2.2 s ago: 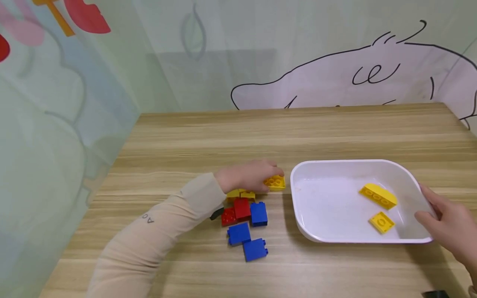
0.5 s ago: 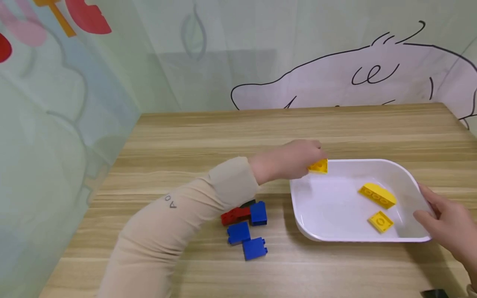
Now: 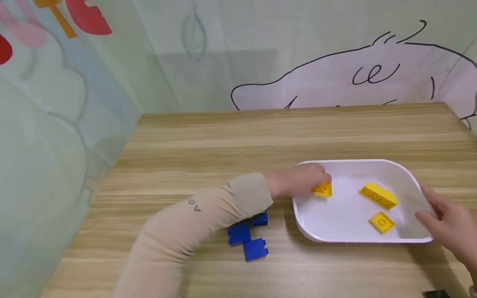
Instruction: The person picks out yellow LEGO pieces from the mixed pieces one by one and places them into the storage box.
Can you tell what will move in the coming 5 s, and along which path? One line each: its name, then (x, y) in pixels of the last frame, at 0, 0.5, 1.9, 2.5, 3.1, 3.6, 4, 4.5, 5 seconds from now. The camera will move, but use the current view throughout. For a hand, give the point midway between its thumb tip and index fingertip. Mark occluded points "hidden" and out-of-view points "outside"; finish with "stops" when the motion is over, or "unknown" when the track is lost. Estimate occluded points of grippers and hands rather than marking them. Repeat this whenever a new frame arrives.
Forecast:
yellow 1x2 LEGO piece: (250, 183) (250, 183) (250, 183) (250, 183) (253, 181) (254, 178) (255, 171) (261, 166) (275, 161)
left hand: (312, 185) (311, 188) (303, 181) (263, 168) (251, 183) (249, 182) (249, 175) (256, 169) (269, 163)

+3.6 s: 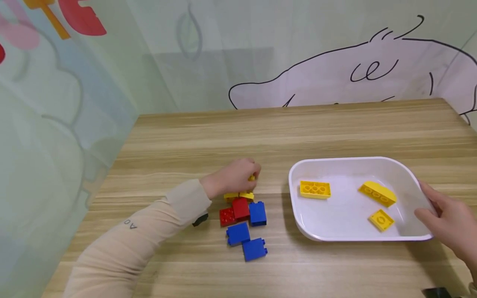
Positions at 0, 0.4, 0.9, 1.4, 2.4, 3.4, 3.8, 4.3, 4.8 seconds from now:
yellow 1x2 LEGO piece: (252, 178) (253, 171) (259, 166) (272, 160) (305, 165) hidden hidden hidden hidden
left hand: (248, 182) (247, 175) (254, 169) (267, 162) (299, 168) (325, 177) (337, 179) (360, 184) (368, 191)

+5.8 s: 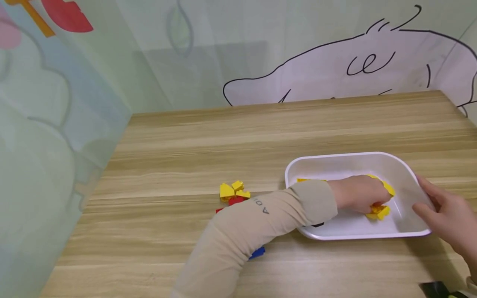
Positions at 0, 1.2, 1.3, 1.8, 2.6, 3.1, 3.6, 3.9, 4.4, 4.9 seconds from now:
yellow 1x2 LEGO piece: (373, 212) hidden hidden (363, 201) stops
small yellow 1x1 LEGO brick: (237, 185) (237, 185) (237, 185) (237, 185) (237, 185) (238, 184) (239, 183) (239, 181) (245, 172) (265, 162)
left hand: (362, 203) (367, 203) (367, 202) (333, 179) (245, 178) (240, 185) (234, 188) (235, 187) (240, 175) (258, 165)

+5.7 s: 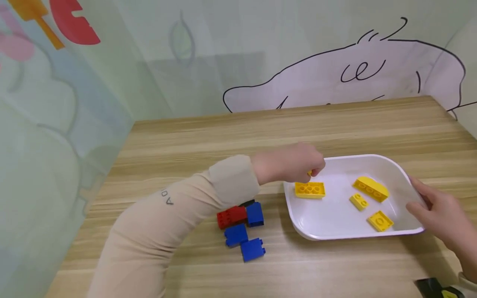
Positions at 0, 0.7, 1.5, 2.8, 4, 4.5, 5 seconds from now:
small yellow 1x1 LEGO brick: (310, 173) (341, 174) hidden hidden (343, 187) stops
left hand: (300, 176) (332, 178) (347, 180) (341, 189) (308, 168) (250, 176) (244, 191)

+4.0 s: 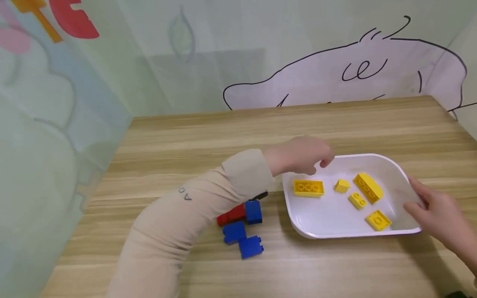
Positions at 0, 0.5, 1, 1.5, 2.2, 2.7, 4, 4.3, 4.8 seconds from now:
flat yellow 2x2 LEGO plate: (241, 194) (241, 194) (241, 194) (243, 194) (242, 195) (241, 191) hidden hidden (308, 211)
left hand: (308, 167) (250, 174) (243, 189) (242, 195) (241, 191) (242, 184) (305, 179) (312, 187) (311, 203)

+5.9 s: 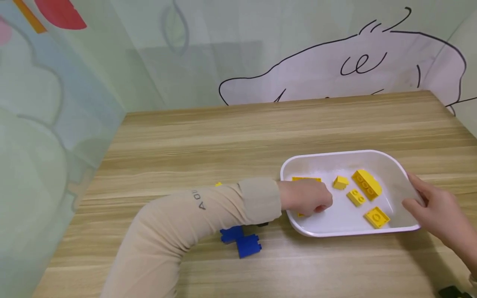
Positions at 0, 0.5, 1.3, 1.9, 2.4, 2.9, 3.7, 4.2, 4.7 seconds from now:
yellow sloped LEGO brick: (218, 185) (218, 185) (218, 185) (218, 185) (218, 185) (224, 195) (224, 192) (229, 186) (254, 179)
left hand: (301, 205) (299, 205) (298, 203) (290, 192) (264, 184) (219, 195) (218, 191) (223, 185) (245, 177)

